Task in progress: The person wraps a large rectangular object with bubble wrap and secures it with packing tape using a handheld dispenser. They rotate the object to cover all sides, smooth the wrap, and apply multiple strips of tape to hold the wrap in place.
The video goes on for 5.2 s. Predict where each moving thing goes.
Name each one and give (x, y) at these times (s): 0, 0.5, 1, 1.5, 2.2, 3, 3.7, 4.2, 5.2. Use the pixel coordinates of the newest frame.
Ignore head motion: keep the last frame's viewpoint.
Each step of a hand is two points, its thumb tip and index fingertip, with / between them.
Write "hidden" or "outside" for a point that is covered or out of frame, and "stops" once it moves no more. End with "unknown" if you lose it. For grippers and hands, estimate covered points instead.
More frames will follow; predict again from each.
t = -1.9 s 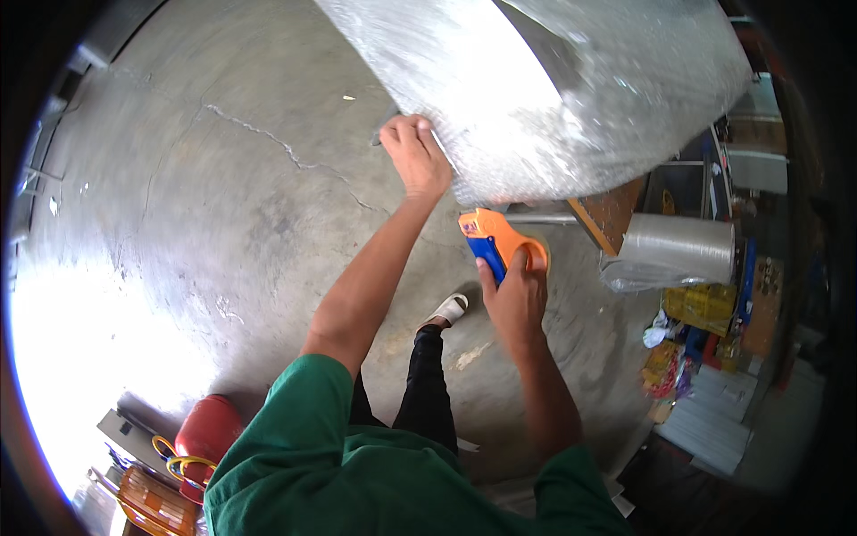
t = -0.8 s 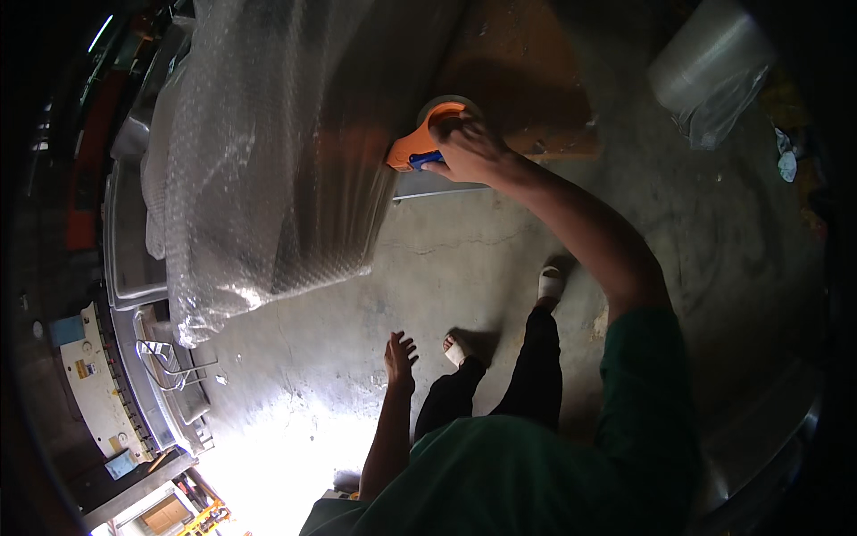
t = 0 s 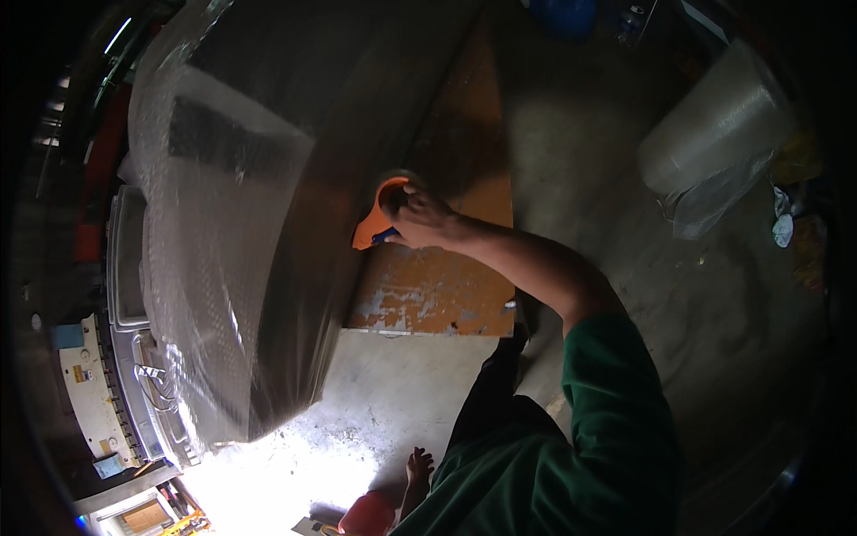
orange and blue tape dispenser: (383, 214) (392, 191) (434, 109) (466, 42) outside outside outside outside outside
bubble wrap sheet covering a large rectangular object: (268, 201) (268, 201) (268, 201) (268, 201) (268, 201) (268, 201) (268, 201) outside outside
left hand: (413, 445)/(422, 448) (432, 394)/(434, 396) (464, 389)/(466, 396) (507, 324)/(506, 334) (500, 138)/(500, 151) outside outside outside outside
right hand: (392, 238)/(393, 203) (400, 213)/(397, 176) (443, 129)/(442, 102) (468, 56)/(467, 33) outside outside outside outside outside

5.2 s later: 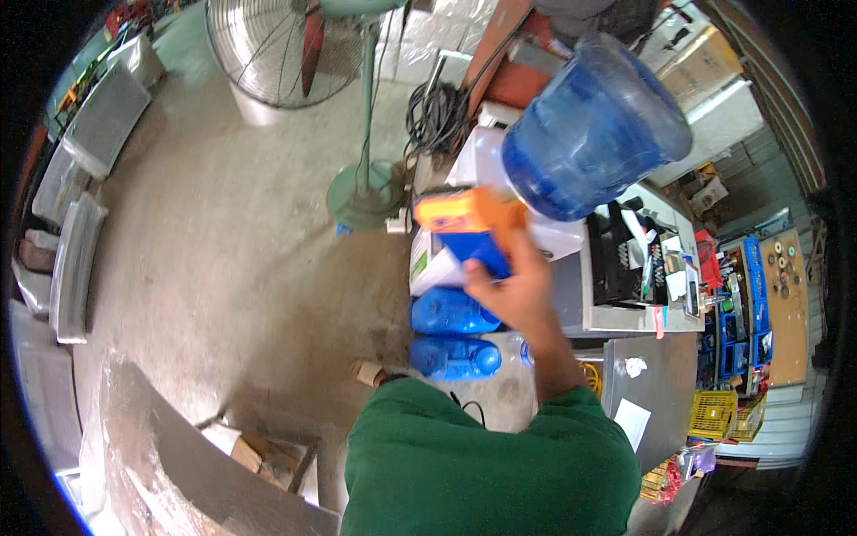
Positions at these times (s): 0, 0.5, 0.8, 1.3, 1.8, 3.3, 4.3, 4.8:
orange and blue tape dispenser: (471, 230) (654, 35) hidden hidden hidden hidden hidden hidden
bubble wrap sheet covering a large rectangular object: (181, 469) (177, 483) (187, 490) (194, 493) (192, 472) (201, 491) (208, 485) (191, 475)
left hand: outside (231, 511)/(218, 526) (254, 500)/(229, 509) (285, 477)/(267, 496) outside outside outside (318, 534)/(322, 518)
right hand: (469, 260)/(498, 214) (649, 54)/(673, 62) unknown

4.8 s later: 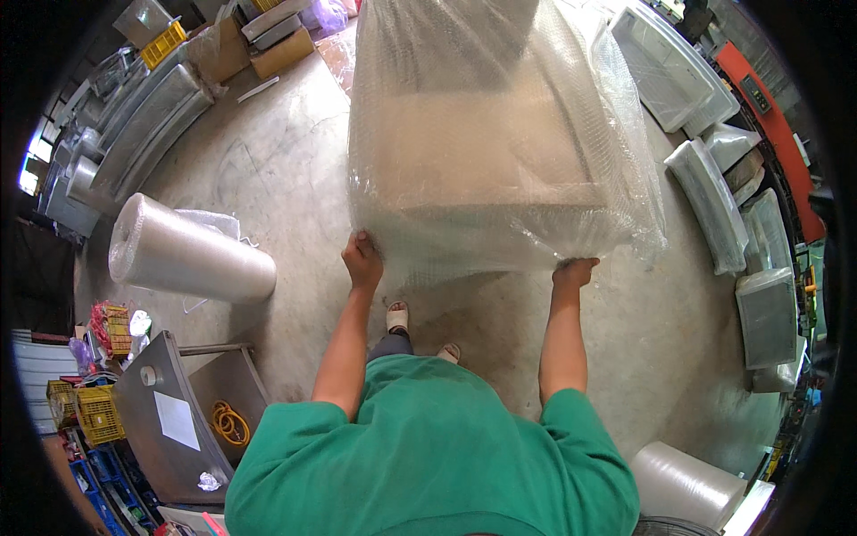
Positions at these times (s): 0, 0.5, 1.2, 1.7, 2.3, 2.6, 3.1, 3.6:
bubble wrap sheet covering a large rectangular object: (489, 141) (476, 121) (486, 148) (459, 142) (481, 130) (489, 136) (497, 135) (434, 115)
left hand: (361, 231)/(368, 244) (397, 255)/(382, 243) (390, 275)/(386, 263) (366, 253)/(356, 230) (374, 237)/(367, 204) (403, 245)/(393, 206) (404, 244)/(388, 197) (369, 243)/(343, 197)
right hand: (599, 261)/(578, 253) (557, 228)/(574, 232) (589, 249)/(588, 256) (581, 247)/(571, 248) (432, 226)/(474, 222) (475, 427)/(484, 425) unknown

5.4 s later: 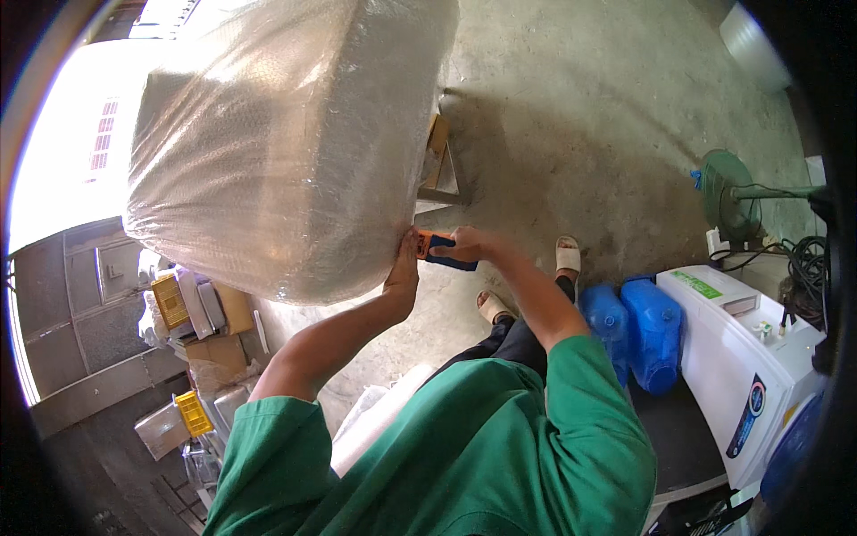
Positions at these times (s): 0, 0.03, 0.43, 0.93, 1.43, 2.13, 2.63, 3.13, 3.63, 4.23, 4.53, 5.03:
orange and blue tape dispenser: (443, 249) (444, 249) (455, 258) (504, 236) (391, 180) (440, 193) (445, 192) (453, 178) (431, 127) (452, 135) (460, 135) (513, 146)
bubble wrap sheet covering a large rectangular object: (295, 147) (296, 146) (291, 122) (311, 145) (314, 140) (318, 132) (324, 114) (323, 96) (318, 102) (328, 93) (324, 89) (328, 96)
left hand: (400, 272)/(410, 244) (400, 270)/(410, 242) (400, 256)/(404, 237) (433, 109)/(433, 86) unknown
right hand: (429, 254)/(454, 253) (430, 256)/(456, 254) (442, 238)/(448, 260) (496, 229)/(507, 246) (380, 174)/(408, 187) (435, 192)/(450, 200) (434, 192)/(459, 197) (441, 189)/(457, 180) (433, 116)/(448, 139) (441, 127)/(470, 143) (446, 131)/(473, 137) (501, 143)/(522, 140)

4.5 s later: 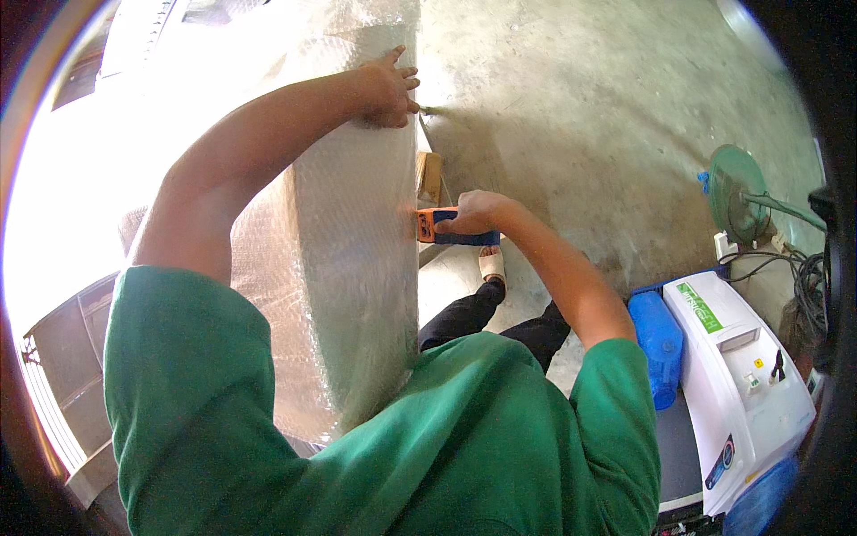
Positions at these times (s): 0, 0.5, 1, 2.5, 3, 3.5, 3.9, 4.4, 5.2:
orange and blue tape dispenser: (453, 225) (505, 232) (343, 153) (405, 77) (466, 138) (546, 280) (610, 300) hidden hidden
bubble wrap sheet covering a large rectangular object: (301, 214) (316, 212) (308, 212) (316, 206) (311, 190) (276, 168) (280, 174) (299, 182) (290, 127)
left hand: (403, 122)/(412, 108) (410, 119)/(417, 109) (412, 109)/(430, 99) (416, 87)/(416, 78) (412, 82)/(412, 74) (447, 160)/(456, 150) (437, 195)/(442, 180) (444, 226)/(445, 208) (507, 285)/(499, 266)
right hand: (437, 233)/(467, 221) (496, 233)/(518, 219) (347, 184)/(396, 182) (412, 119)/(446, 127) (460, 158)/(484, 150) (546, 264)/(557, 271) (608, 274)/(616, 284) unknown

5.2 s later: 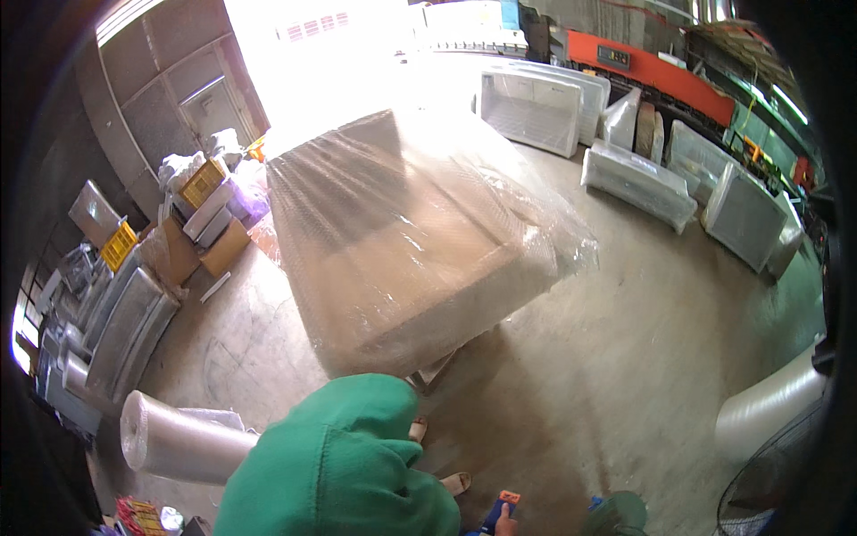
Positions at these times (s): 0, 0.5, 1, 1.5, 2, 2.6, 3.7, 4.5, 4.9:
orange and blue tape dispenser: hidden hidden hidden (256, 267) (282, 230) (267, 204) stops
bubble wrap sheet covering a large rectangular object: (415, 234) (415, 234) (415, 234) (415, 234) (415, 234) (415, 234) (328, 120) (329, 113) (308, 114)
left hand: (445, 425)/(449, 413) (424, 455)/(426, 447) (297, 376)/(300, 377) (234, 360)/(238, 367) (215, 291)/(215, 295) (257, 182)/(260, 188) (401, 99)/(402, 101) (342, 123)/(342, 120) (339, 101)/(343, 97)

